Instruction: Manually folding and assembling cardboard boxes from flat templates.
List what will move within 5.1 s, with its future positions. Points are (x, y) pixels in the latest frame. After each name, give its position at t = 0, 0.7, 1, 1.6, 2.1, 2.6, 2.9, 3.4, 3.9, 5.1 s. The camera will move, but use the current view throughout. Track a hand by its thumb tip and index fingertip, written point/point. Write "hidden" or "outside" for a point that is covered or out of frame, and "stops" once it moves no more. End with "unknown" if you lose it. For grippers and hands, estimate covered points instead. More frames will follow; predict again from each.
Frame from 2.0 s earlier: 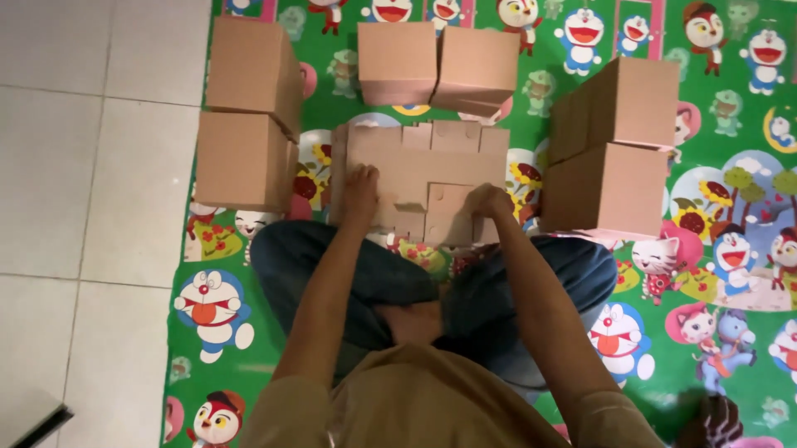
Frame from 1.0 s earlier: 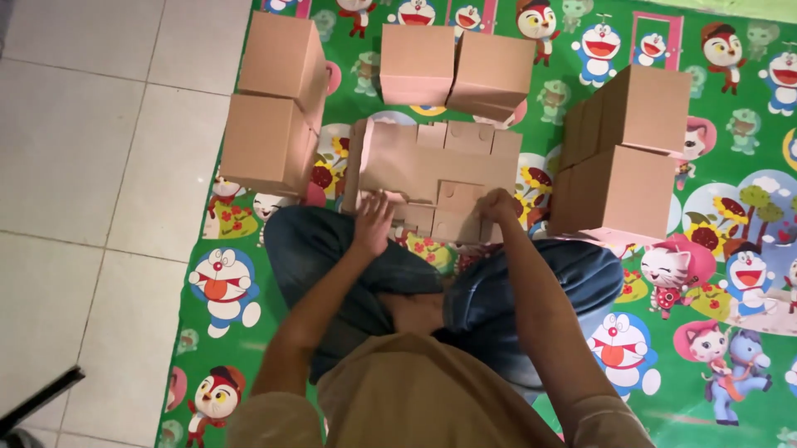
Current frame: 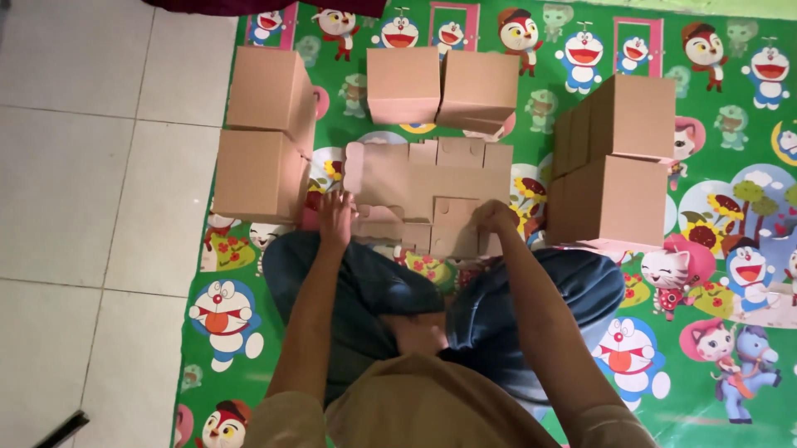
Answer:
left hand: (356, 216)/(348, 197) (380, 218)/(362, 212) (372, 210)/(347, 191) (379, 229)/(368, 208) (379, 244)/(380, 238) (425, 274)/(446, 259) (437, 265)/(453, 232) (448, 259)/(451, 230) (450, 262)/(455, 221) (436, 177)/(452, 152)
right hand: (479, 223)/(485, 215) (494, 224)/(499, 222) (487, 209)/(490, 218) (470, 231)/(477, 214) (475, 239)/(484, 210) (464, 242)/(466, 189) (482, 216)/(490, 162) (484, 211)/(494, 167) (484, 207)/(497, 171) (485, 203)/(489, 198)

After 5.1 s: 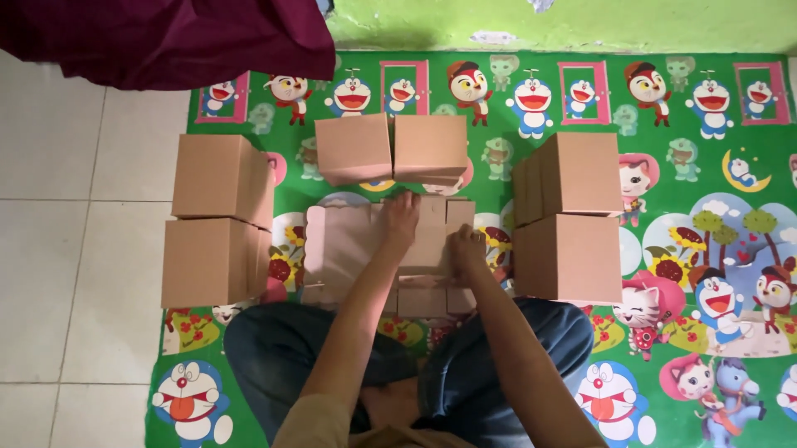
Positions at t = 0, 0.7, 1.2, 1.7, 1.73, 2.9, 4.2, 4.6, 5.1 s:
brown cardboard box template: (390, 249) (391, 257) (399, 264) stops
left hand: (403, 224)/(414, 199) (412, 261)/(429, 247) (397, 275)/(389, 216) (395, 276)/(382, 225) (395, 277)/(383, 225) (394, 276)/(412, 234) (363, 259)/(367, 241) (386, 285)/(380, 246) (386, 286)/(375, 244)
right hand: (452, 248)/(456, 242) (429, 254)/(431, 236) (436, 267)/(439, 245) (439, 266)/(436, 245) (438, 266)/(437, 244) (432, 261)/(410, 243) (434, 260)/(417, 248) stops

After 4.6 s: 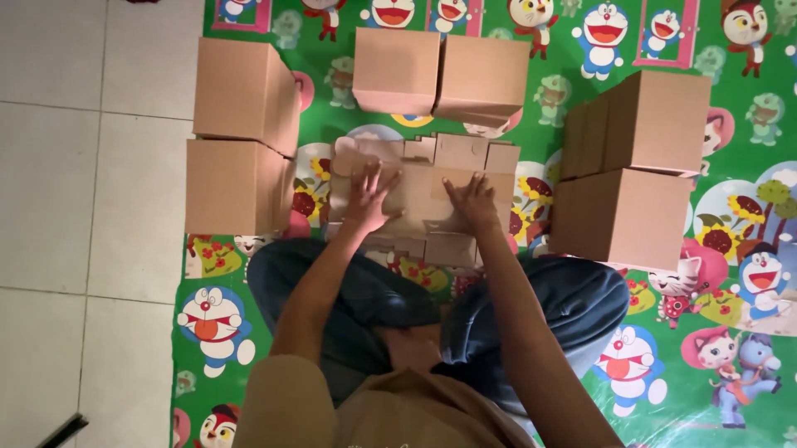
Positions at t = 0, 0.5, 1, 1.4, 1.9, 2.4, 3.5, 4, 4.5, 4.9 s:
brown cardboard box template: (421, 199) (421, 198) (426, 193) (431, 195) (429, 194) (430, 198) (412, 198) (411, 213) (406, 205) (408, 204)
left hand: (405, 215)/(402, 173) (404, 216)/(398, 170) (392, 243)/(385, 207) (380, 242)/(372, 221) (375, 236)/(366, 215) (369, 237)/(369, 212) (451, 232)/(455, 227) (476, 235)/(478, 230) (471, 230)/(477, 227) (476, 235)/(479, 231)
right hand: (456, 191)/(443, 177) (457, 192)/(443, 176) (524, 232)/(518, 217) (519, 244)/(525, 219) (518, 230)/(520, 227) (515, 228)/(519, 227) (505, 221)/(507, 219) (482, 242)/(480, 237) stops

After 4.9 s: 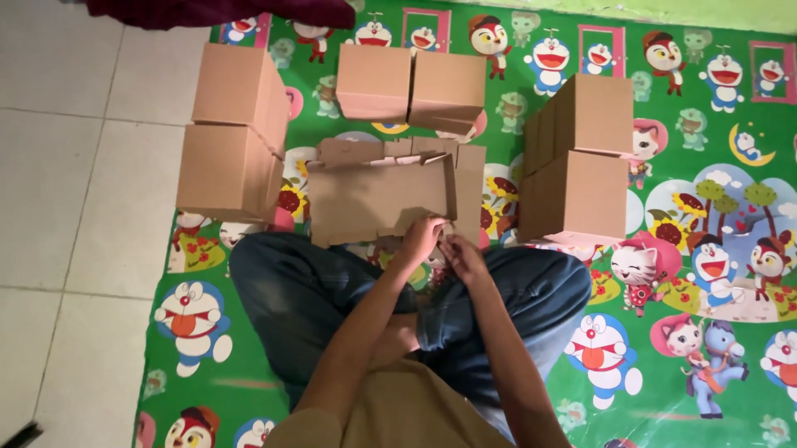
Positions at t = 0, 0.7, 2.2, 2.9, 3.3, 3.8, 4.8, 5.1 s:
left hand: (444, 224)/(447, 223) (447, 229)/(452, 226) (432, 241)/(449, 225) (438, 226)/(440, 228) (439, 229)/(439, 228) (430, 227)/(435, 230) (429, 230)/(437, 230) (437, 228)/(439, 226)
right hand: (449, 235)/(450, 232) (447, 233)/(451, 232) (450, 234)/(461, 234) (443, 236)/(457, 225) (431, 240)/(437, 225) (434, 248)/(435, 236) (433, 240)/(436, 238) (434, 239)/(435, 235)

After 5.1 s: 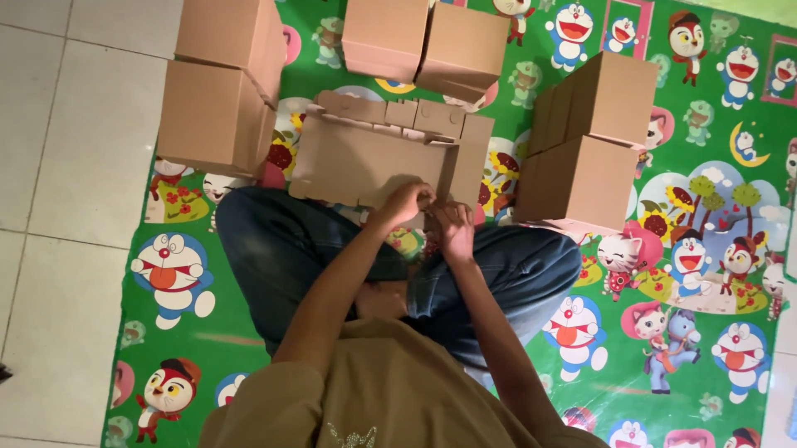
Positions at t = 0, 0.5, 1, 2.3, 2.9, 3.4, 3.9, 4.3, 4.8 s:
left hand: (432, 202)/(434, 199) (428, 215)/(425, 210) (426, 218)/(422, 212) (447, 201)/(444, 210) (439, 196)/(441, 203) (439, 202)/(439, 205) (443, 199)/(443, 206) (444, 201)/(453, 215) (457, 213)/(453, 212)
right hand: (431, 216)/(432, 213) (429, 213)/(435, 216) (428, 214)/(432, 216) (445, 191)/(439, 183) (452, 196)/(447, 192) (456, 194)/(454, 190) (452, 206)/(457, 197) (452, 207)/(457, 199) (453, 212)/(456, 209)

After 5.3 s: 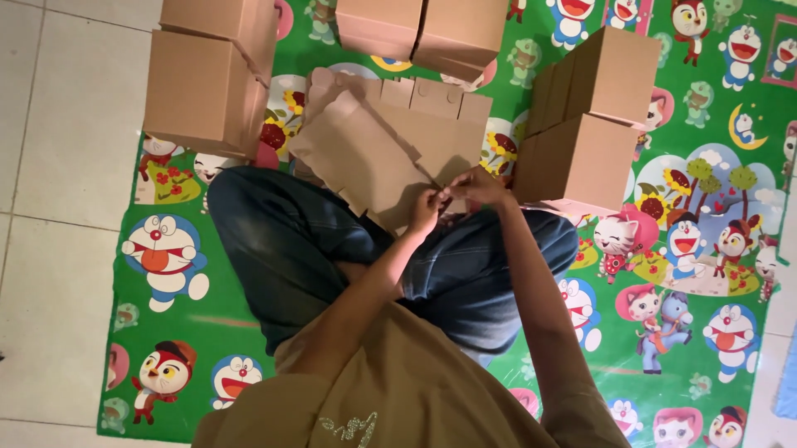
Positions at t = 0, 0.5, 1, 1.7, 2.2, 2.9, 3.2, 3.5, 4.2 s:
brown cardboard box template: (367, 163) (364, 164) (388, 156) (388, 157) (400, 152) (404, 154) (395, 162) (404, 158) (401, 168)
left hand: (443, 191)/(441, 192) (437, 212)/(437, 206) (376, 206)/(383, 187) (374, 182)/(373, 178) (400, 189)/(398, 198) (400, 188)/(398, 192) (393, 191)/(388, 192) (400, 196)/(400, 193) (406, 195)/(402, 195)
right hand: (446, 193)/(448, 192) (446, 201)/(445, 196) (395, 186)/(434, 181) (402, 210)/(407, 215) (403, 214)/(406, 218) (403, 213)/(410, 217) (403, 214)/(409, 220) (407, 205)/(415, 207) (437, 208)/(451, 211)

